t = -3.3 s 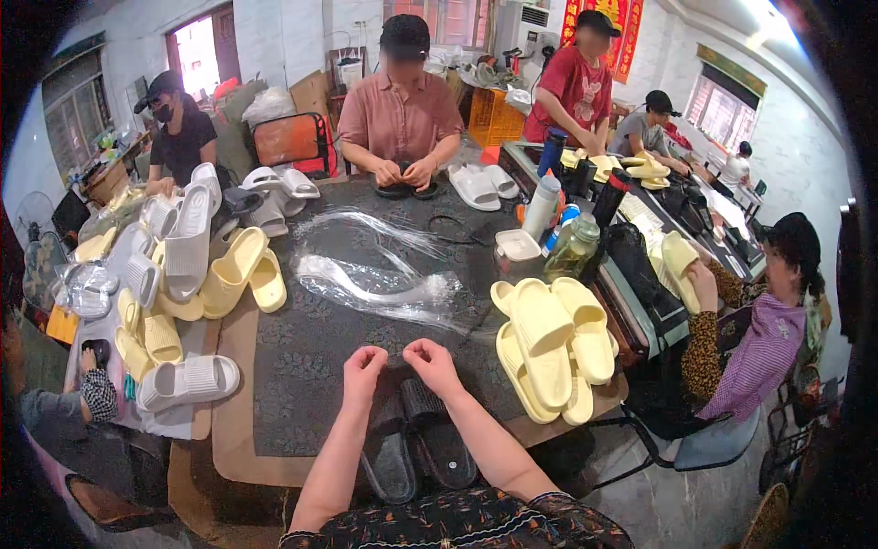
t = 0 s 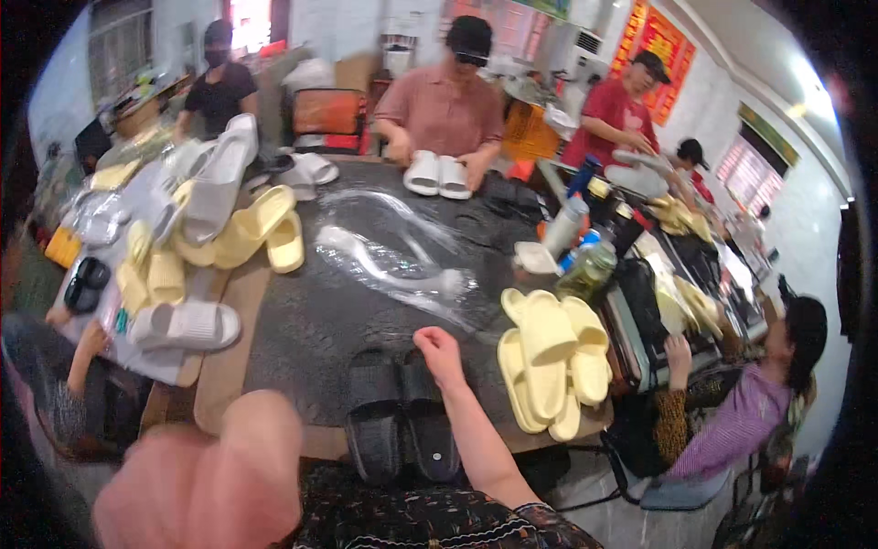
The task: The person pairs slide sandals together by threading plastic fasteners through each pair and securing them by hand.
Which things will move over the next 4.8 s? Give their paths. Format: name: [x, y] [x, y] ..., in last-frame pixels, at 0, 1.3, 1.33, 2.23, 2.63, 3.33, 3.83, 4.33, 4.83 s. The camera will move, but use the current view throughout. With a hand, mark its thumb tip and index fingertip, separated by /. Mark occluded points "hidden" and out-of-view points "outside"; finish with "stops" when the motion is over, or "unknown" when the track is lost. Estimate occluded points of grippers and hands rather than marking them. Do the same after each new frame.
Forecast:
pair of black slide sandals: [402, 416] [402, 416] [402, 416] [403, 404] [455, 406] [553, 350] [585, 347] stops
white slide sandal: [187, 325] [187, 325] [187, 325] [256, 331] [344, 364] [365, 421] [390, 406] [417, 408] [429, 406]
white slide sandal: hidden hidden hidden hidden hidden hidden hidden [372, 382] [350, 388]
right hand: [421, 335]/[420, 336] [430, 332]/[430, 329] [428, 332]/[429, 328] [391, 411]/[415, 410] [450, 413]/[468, 414] [555, 370]/[566, 372] [558, 353]/[586, 338] [429, 401]/[447, 372] [434, 392]/[427, 377]

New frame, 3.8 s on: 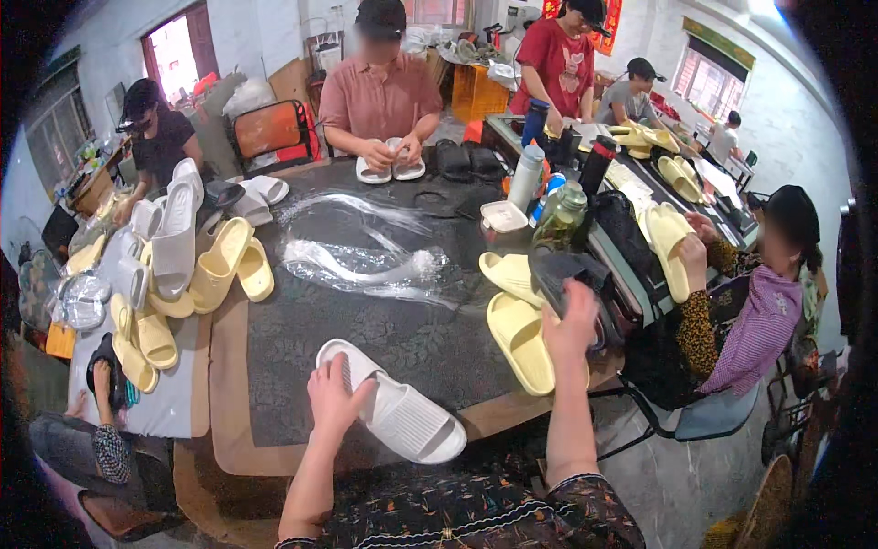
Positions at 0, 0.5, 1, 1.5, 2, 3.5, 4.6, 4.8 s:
white slide sandal: [392, 404] [419, 398] [430, 394] [418, 389] stops
white slide sandal: hidden [368, 385] [349, 396] [364, 401] stops
clear bag of plastic fasteners: [365, 268] [365, 268] [365, 268] [365, 268] [366, 269] [330, 263] [342, 268] [345, 262]
left hand: [372, 383]/[342, 355] [375, 379]/[339, 357] [356, 385]/[339, 350] [381, 329]/[380, 309] [413, 292]/[416, 287] [356, 289]/[356, 288] [381, 286]/[380, 281] [382, 281]/[383, 277]
right hand: [546, 309]/[571, 286] [424, 391]/[434, 358] [427, 382]/[414, 369] [453, 346]/[452, 344] [453, 344]/[454, 342] [413, 305]/[413, 285] [413, 299]/[418, 292] [391, 289]/[396, 290]

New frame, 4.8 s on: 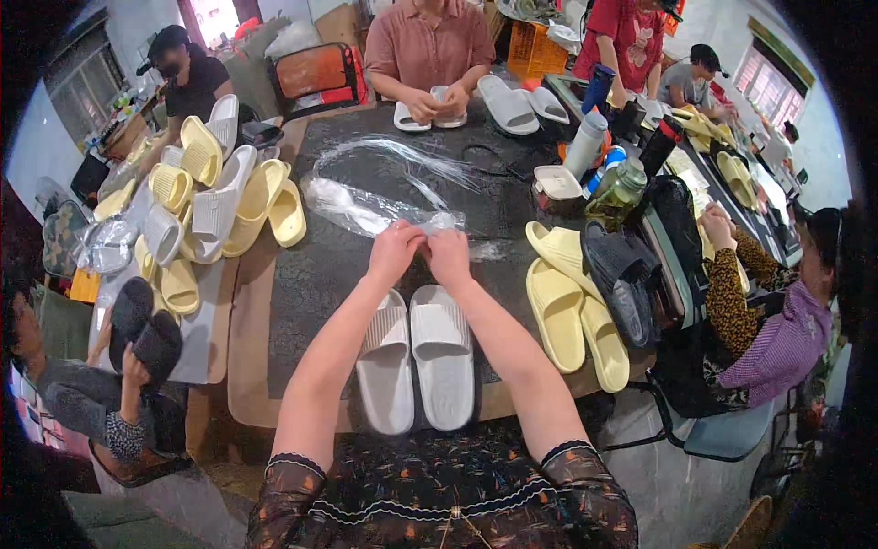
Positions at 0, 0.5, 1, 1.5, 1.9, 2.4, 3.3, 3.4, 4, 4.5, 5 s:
thin clear plastic fastener: hidden hidden hidden hidden [486, 248] [470, 251] hidden hidden [432, 375] [420, 406] [416, 367]
left hand: [417, 238]/[418, 234] [422, 259]/[425, 231] [438, 253]/[436, 250] [411, 248]/[408, 246] [413, 245]/[411, 242] [411, 244]/[407, 243] [413, 250]/[407, 240] [423, 249]/[414, 227] [423, 381]/[429, 383] [346, 333]/[341, 318] [396, 306]/[383, 310]
right hand: [425, 246]/[431, 248] [476, 278]/[477, 261] [540, 273]/[538, 267] [512, 277]/[515, 261] [507, 254]/[506, 251] [495, 260]/[494, 255] [638, 281]/[635, 286] [614, 304]/[618, 310] [440, 396]/[435, 374] [426, 415]/[434, 419] [391, 359]/[400, 359]

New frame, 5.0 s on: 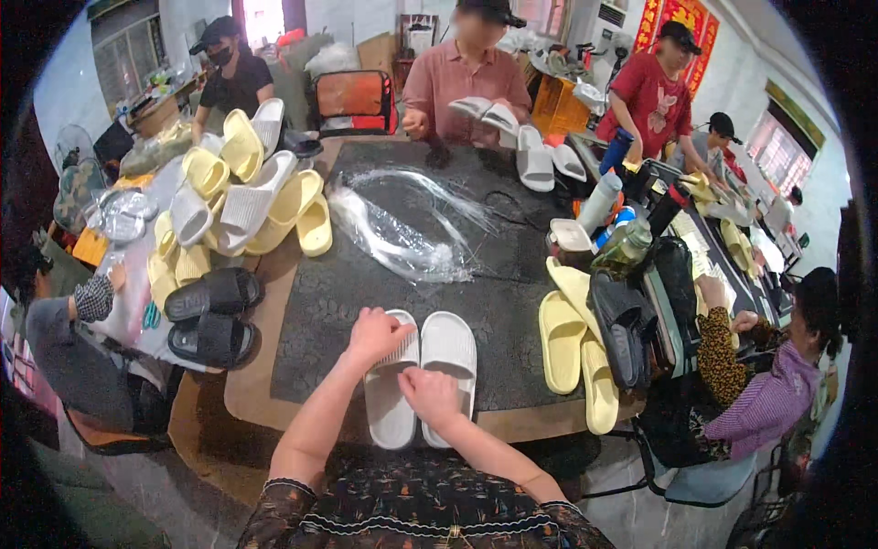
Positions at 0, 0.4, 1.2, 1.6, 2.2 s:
thin clear plastic fastener: [424, 387] [425, 358] [430, 356] [439, 350] [452, 368]
left hand: [411, 328]/[396, 331] [402, 303]/[404, 303] [406, 301]/[410, 304] [438, 328]/[434, 327] [463, 344]/[457, 340]
right hand: [401, 377]/[408, 379] [449, 409]/[448, 405] [449, 398]/[446, 406] [446, 363]/[441, 368] [446, 382]/[448, 384]

